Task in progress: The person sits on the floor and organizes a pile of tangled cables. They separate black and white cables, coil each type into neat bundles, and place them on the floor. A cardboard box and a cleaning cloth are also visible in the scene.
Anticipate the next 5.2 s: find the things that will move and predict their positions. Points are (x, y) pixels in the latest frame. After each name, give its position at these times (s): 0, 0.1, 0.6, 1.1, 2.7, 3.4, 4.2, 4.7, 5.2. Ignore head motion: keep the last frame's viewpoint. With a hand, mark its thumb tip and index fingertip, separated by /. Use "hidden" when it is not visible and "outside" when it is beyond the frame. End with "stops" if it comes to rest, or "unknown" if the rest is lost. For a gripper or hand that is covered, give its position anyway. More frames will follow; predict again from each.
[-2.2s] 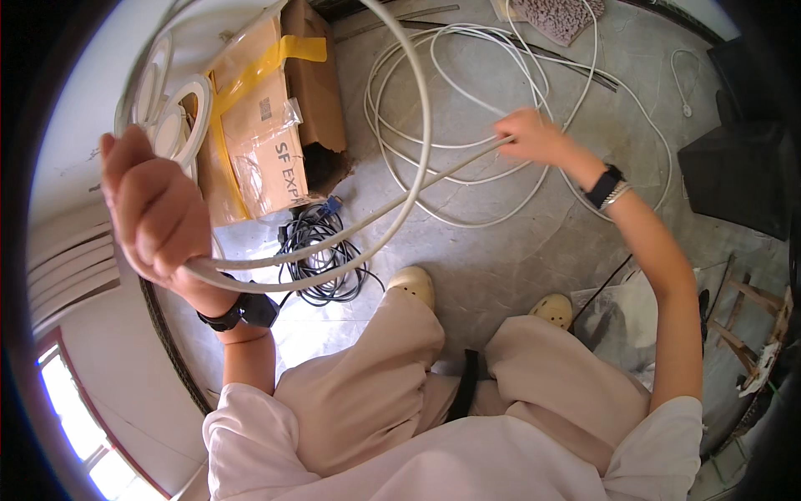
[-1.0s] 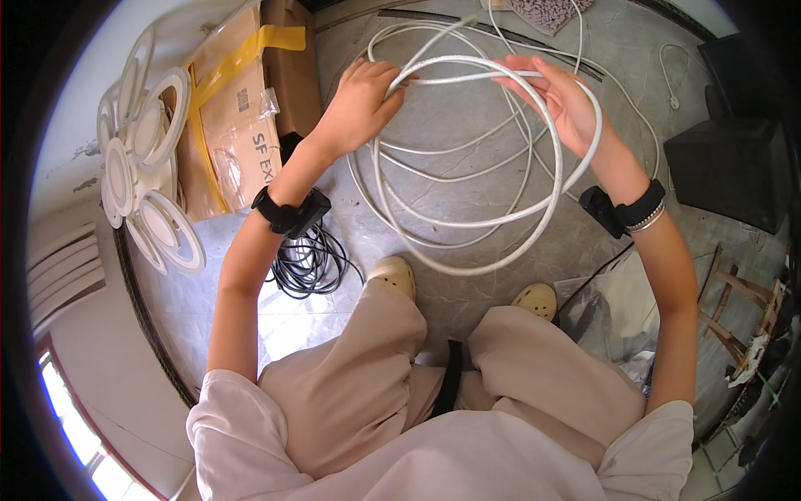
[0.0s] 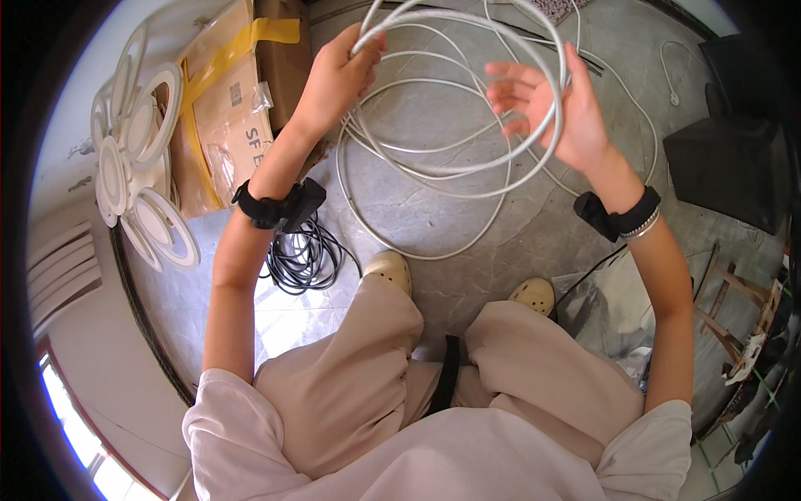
long white cable: (451, 113) (446, 111) (379, 125) (405, 135) (328, 121) (300, 143) (409, 122) (436, 126) (446, 131)
left hand: (383, 39)/(384, 52) (357, 25)/(367, 38) (222, 33)/(238, 34) (113, 133)/(122, 122) (311, 44)/(329, 55) (190, 33)/(213, 25) (328, 48)/(328, 57) (367, 57)/(361, 54) (409, 94)/(398, 82)
right hand: (567, 44)/(483, 70) (567, 42)/(493, 59) (476, 109)/(492, 118) (619, 182)/(620, 164) outside (550, 102)/(547, 87) (583, 88)/(574, 75) (580, 166)/(567, 157) (574, 125)/(570, 117)

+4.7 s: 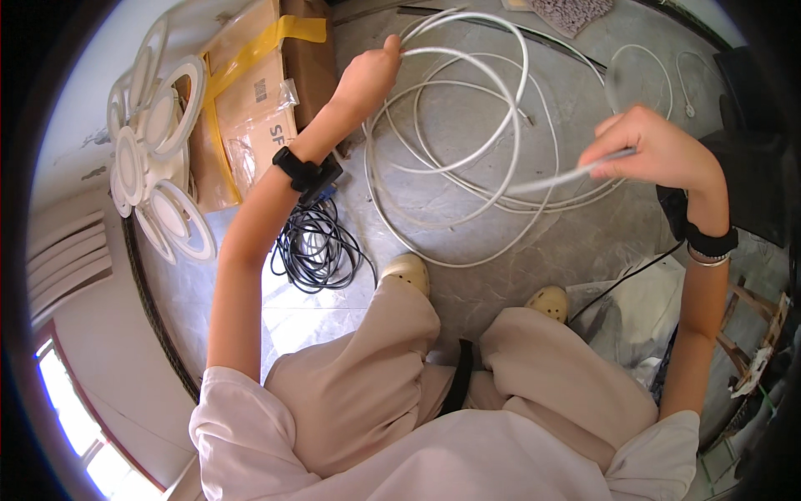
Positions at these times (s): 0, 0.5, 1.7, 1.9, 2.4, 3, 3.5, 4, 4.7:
long white cable: (463, 132) (472, 137) (440, 117) (412, 116) (428, 147) (475, 170) (478, 168) (457, 154) (466, 174)
left hand: (394, 60)/(387, 56) (435, 99)/(425, 86) (351, 21)/(345, 33) (285, 23)/(269, 44) (332, 115)/(309, 160) (474, 156)/(470, 190) (479, 116)/(502, 132) (468, 123)/(492, 122) (504, 165)/(511, 180)
right hand: (603, 176)/(591, 168) (595, 136)/(592, 128) (463, 175)/(459, 123) (502, 199)/(503, 181) (623, 109)/(613, 101) (556, 58)/(535, 40) (488, 73)/(461, 53) (468, 148)/(439, 140) (488, 187)/(466, 123)

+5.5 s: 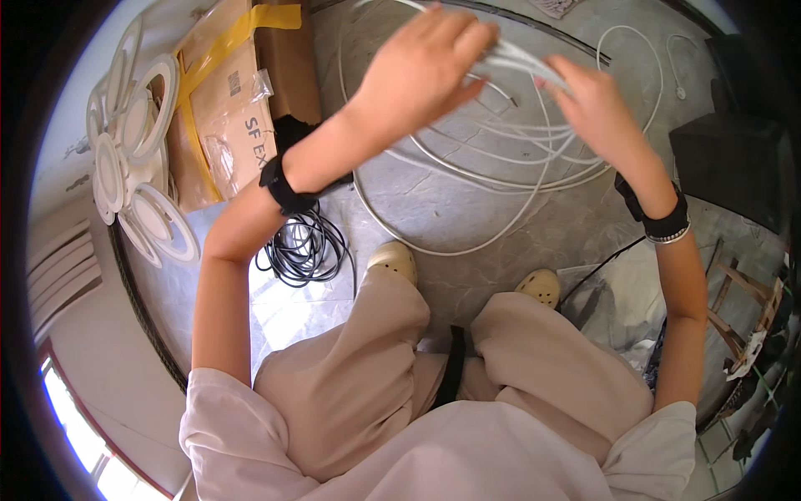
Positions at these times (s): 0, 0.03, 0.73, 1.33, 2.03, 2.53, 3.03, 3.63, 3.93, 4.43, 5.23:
long white cable: (488, 113) (490, 107) (488, 101) (466, 110) (398, 76) (318, 109) (401, 123) (420, 89) (434, 92) (397, 90) (371, 118)
left hand: (483, 68)/(488, 27) (482, 50)/(482, 18) outside outside/(388, 25) outside unknown
right hand: (543, 92)/(543, 80) (547, 81)/(547, 68) (601, 6)/(586, 20) (536, 44)/(525, 34) (451, 128)/(445, 100) (446, 234)/(452, 229) (574, 113)/(588, 114) (491, 15)/(484, 7) (411, 59)/(439, 25) (425, 215)/(415, 151) (614, 117)/(630, 118)

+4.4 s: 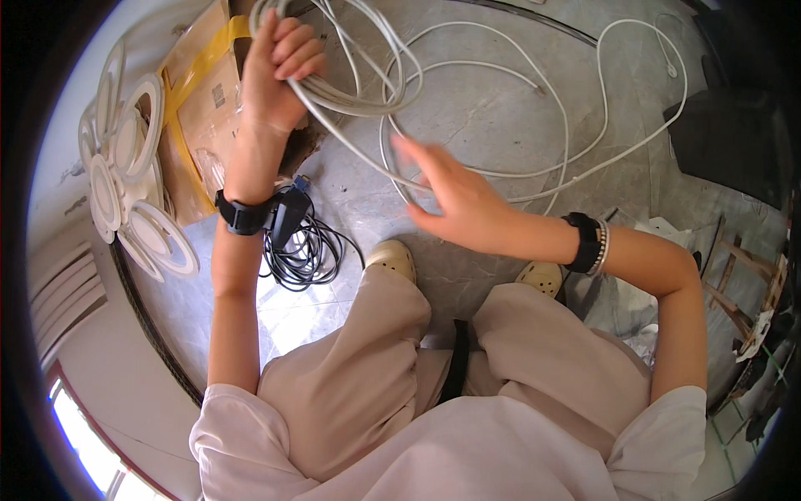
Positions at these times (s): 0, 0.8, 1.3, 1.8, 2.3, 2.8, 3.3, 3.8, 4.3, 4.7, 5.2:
long white cable: (376, 88) (355, 118) (394, 105) (392, 80) (347, 73) (244, 122) (162, 149) (270, 102) (377, 103) (375, 86) (326, 70)
left hand: (277, 13)/(274, 43) (258, 99)/(254, 136) (376, 62)/(414, 74) (352, 24)/(372, 35) (202, 4)/(209, 15) (45, 230)/(72, 250) (74, 188)/(101, 210) (124, 158)/(159, 196) (351, 85)/(363, 117) (353, 36)/(389, 47) (184, 14)/(179, 41)
right hand: (414, 211)/(399, 147) (604, 99)/(621, 98) (497, 2)/(486, 1) (392, 115)/(362, 68) (588, 35)/(618, 57) (720, 35)/(708, 33) (638, 25)/(652, 39) outside/(550, 14) outside (399, 81)/(365, 35) (473, 192)/(465, 175)

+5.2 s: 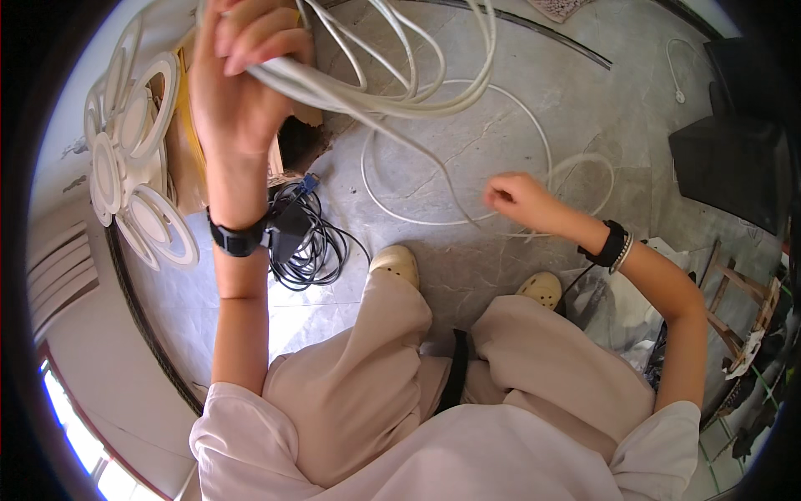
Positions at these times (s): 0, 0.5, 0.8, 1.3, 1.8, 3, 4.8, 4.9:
long white cable: (369, 69) (241, 98) (192, 102) (276, 69) (361, 112) (422, 142) (420, 94) (422, 89)
right hand: (485, 203)/(478, 187) (552, 169)/(552, 175) (684, 114)/(681, 114) (603, 108)/(612, 73) (514, 101)/(515, 100) (542, 60)/(557, 62) (491, 61)/(481, 67) (456, 95)/(455, 75)

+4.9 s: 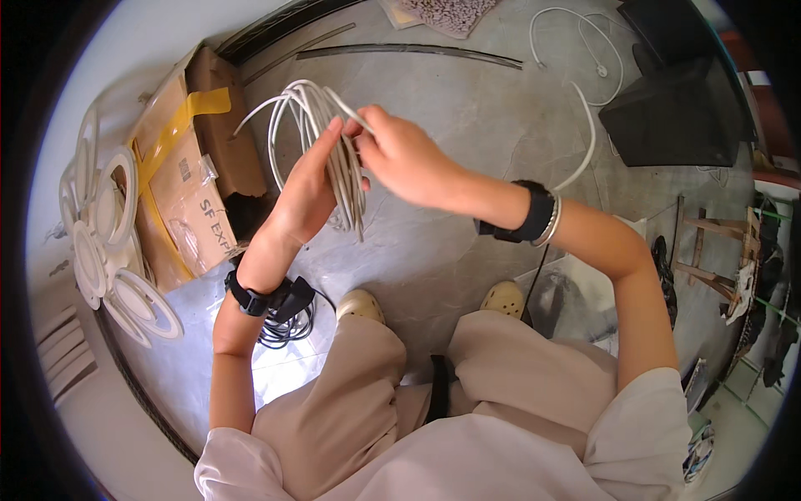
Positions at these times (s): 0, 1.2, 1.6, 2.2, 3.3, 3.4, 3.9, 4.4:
long white cable: (325, 150) (348, 173) (355, 170) (332, 143) (333, 80) (357, 113) (331, 134) (368, 139)
left hand: (334, 122)/(368, 129) (258, 303)/(289, 302) (396, 222)/(379, 228) (344, 110)/(359, 121) (145, 121)/(160, 157) (184, 156)/(209, 189) (368, 158)/(343, 180) (358, 100)/(371, 117)
right hand: (355, 148)/(354, 128) (567, 107)/(564, 106) (556, 26)/(570, 36) (428, 118)/(421, 114) (530, 160)/(533, 158) (550, 141)/(554, 140) (546, 53)/(561, 65) (375, 174)/(365, 157)

